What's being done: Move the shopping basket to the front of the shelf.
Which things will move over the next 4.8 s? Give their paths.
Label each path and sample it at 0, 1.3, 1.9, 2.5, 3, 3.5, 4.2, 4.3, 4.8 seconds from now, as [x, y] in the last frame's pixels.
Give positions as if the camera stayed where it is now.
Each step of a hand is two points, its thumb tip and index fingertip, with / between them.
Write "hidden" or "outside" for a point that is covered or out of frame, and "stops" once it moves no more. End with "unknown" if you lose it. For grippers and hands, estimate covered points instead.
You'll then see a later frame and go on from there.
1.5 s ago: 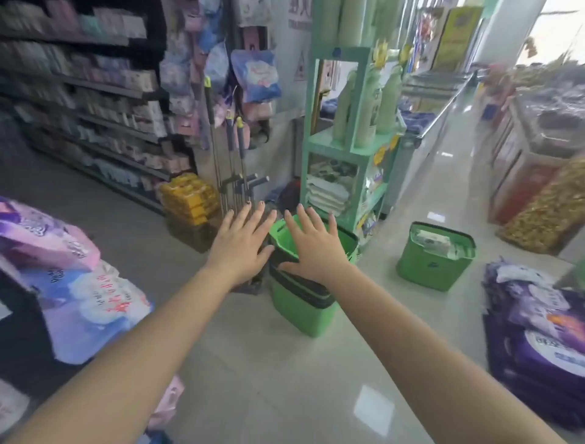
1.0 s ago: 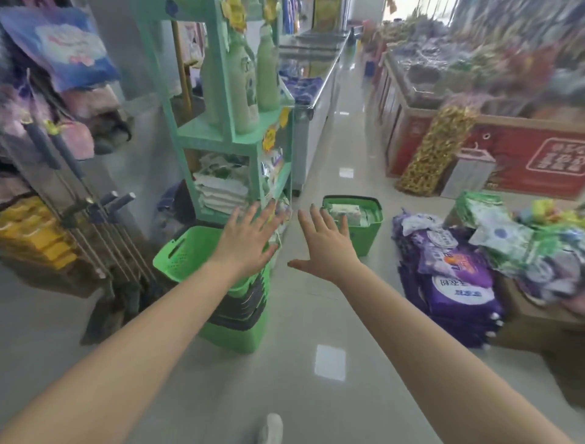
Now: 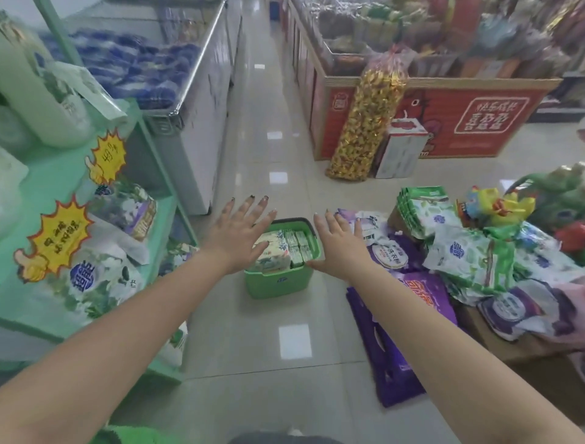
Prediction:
green shopping basket with dark handle: [280, 259] [280, 259] [280, 259] [280, 259] [279, 260] [279, 252] [278, 250] [278, 250] [279, 244]
left hand: [270, 237]/[275, 203] [296, 152]/[294, 137] [282, 190]/[279, 179] [270, 222]/[268, 211] [266, 230]/[266, 220] [267, 223]/[266, 221] [267, 240]/[261, 241] [268, 239]/[261, 239] [267, 230]/[260, 232]
right hand: [303, 259]/[317, 209] [301, 172]/[302, 155] [292, 201]/[292, 187] [290, 222]/[290, 211] [291, 225]/[290, 219] [292, 221]/[295, 222] [298, 235]/[303, 233] [299, 234]/[303, 233] [299, 223]/[304, 222]

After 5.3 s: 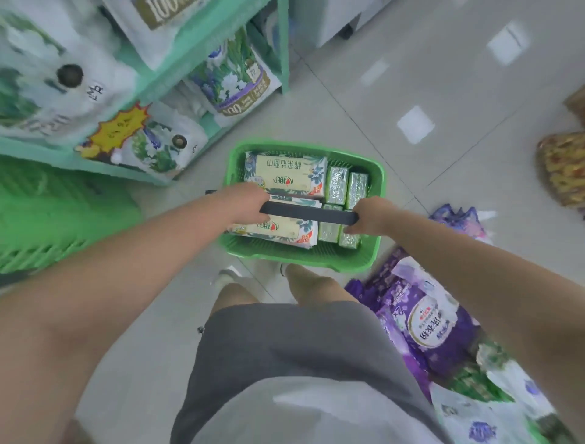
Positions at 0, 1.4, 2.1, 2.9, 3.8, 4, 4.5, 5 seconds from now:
green shopping basket with dark handle: [304, 207] outside outside outside outside outside outside outside
left hand: [270, 215]/[259, 209] outside outside outside outside outside outside outside
right hand: [342, 230]/[357, 228] outside outside outside outside outside outside outside

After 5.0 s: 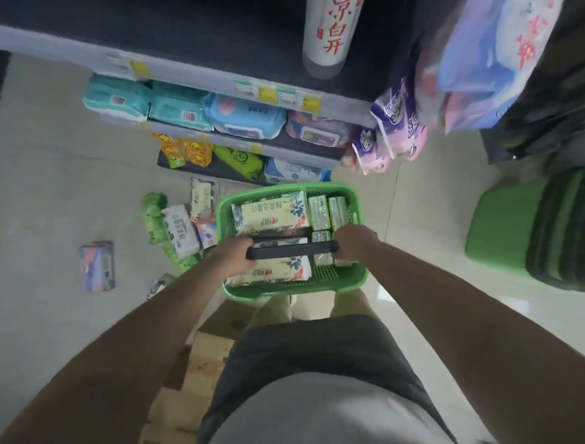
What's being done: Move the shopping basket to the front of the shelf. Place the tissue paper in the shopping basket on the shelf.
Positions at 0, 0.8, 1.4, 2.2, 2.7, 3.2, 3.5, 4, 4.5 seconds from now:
green shopping basket with dark handle: [292, 243] [287, 234] [275, 240] [279, 231] stops
left hand: [255, 261]/[252, 255] [258, 237]/[256, 233] [245, 240]/[245, 236] [255, 236]/[252, 231] [252, 204]/[249, 198] [261, 206]/[260, 181] [275, 191]/[280, 157] [276, 165]/[296, 115] [259, 96]/outside
right hand: [336, 251]/[340, 250] [331, 243]/[332, 244] [309, 256]/[308, 258] [309, 249]/[312, 248] [337, 223]/[336, 222] [333, 229]/[335, 198] [333, 206]/[340, 170] [330, 169]/[327, 115] [336, 33]/outside

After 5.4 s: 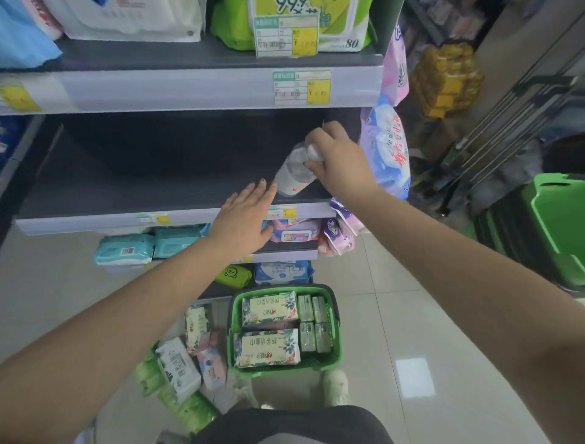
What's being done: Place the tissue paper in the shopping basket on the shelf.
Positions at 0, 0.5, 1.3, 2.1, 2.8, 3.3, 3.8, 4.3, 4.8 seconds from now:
clear water bottle: [297, 169] [373, 195] [403, 282] [355, 295] [353, 306] stops
left hand: [273, 221]/[273, 177] [307, 228]/[316, 190] [366, 275]/[380, 250] [347, 307]/[357, 288] [345, 314]/[351, 296] [334, 314]/[340, 293] [257, 333]/[252, 314] [254, 342]/[243, 347] [262, 335]/[242, 333]
right hand: [310, 158]/[311, 138] [393, 206]/[401, 187] [411, 289]/[414, 281] [364, 302]/[360, 294] [362, 312]/[359, 304] [349, 315]/[346, 301] [292, 342]/[305, 331] [281, 344]/[294, 345] [284, 336]/[292, 338]

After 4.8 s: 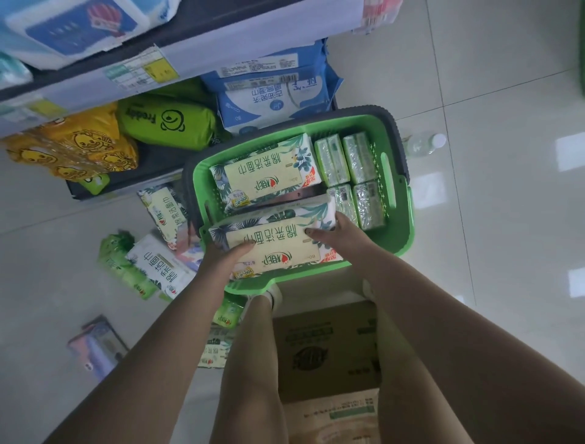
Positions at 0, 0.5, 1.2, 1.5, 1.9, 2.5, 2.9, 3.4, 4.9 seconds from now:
thick leaf-print tissue pack: [276, 240] [285, 215] hidden hidden hidden hidden hidden hidden hidden
left hand: [259, 236]/[226, 232] [238, 234]/[211, 208] unknown
right hand: [303, 229]/[318, 224] [338, 197]/[362, 168] unknown

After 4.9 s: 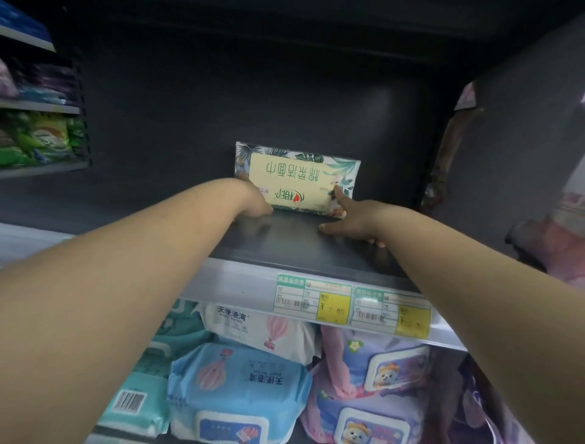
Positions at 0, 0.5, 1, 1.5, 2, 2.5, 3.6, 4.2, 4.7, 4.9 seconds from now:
left hand: [269, 207]/[235, 168] [273, 203]/[257, 180] outside/[316, 352] outside outside outside outside unknown
right hand: [319, 226]/[335, 181] [317, 224]/[332, 180] outside/[355, 301] outside outside outside outside outside unknown

